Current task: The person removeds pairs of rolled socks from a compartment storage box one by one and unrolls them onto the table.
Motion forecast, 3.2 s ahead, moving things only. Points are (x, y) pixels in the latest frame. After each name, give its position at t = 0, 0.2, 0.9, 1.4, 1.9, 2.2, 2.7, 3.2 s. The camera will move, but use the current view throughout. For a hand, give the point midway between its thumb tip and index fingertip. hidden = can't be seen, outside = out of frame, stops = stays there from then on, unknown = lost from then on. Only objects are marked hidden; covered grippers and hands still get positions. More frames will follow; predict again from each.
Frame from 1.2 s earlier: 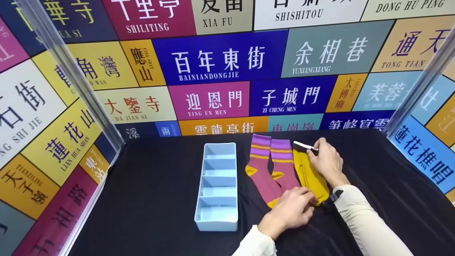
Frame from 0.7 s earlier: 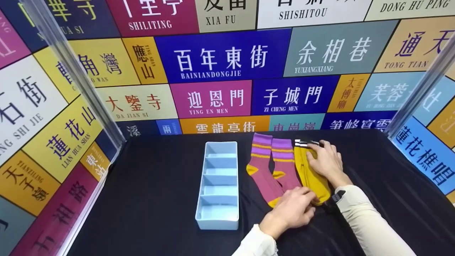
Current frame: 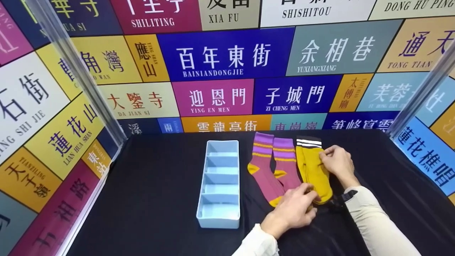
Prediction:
yellow sock with black-and-white striped cuff: (316, 170) (321, 170) (328, 171) (329, 171) (335, 171) (338, 174) stops
right hand: (326, 151) (333, 149) (341, 159) (339, 168) (349, 173) (352, 176) (350, 177) (349, 178)

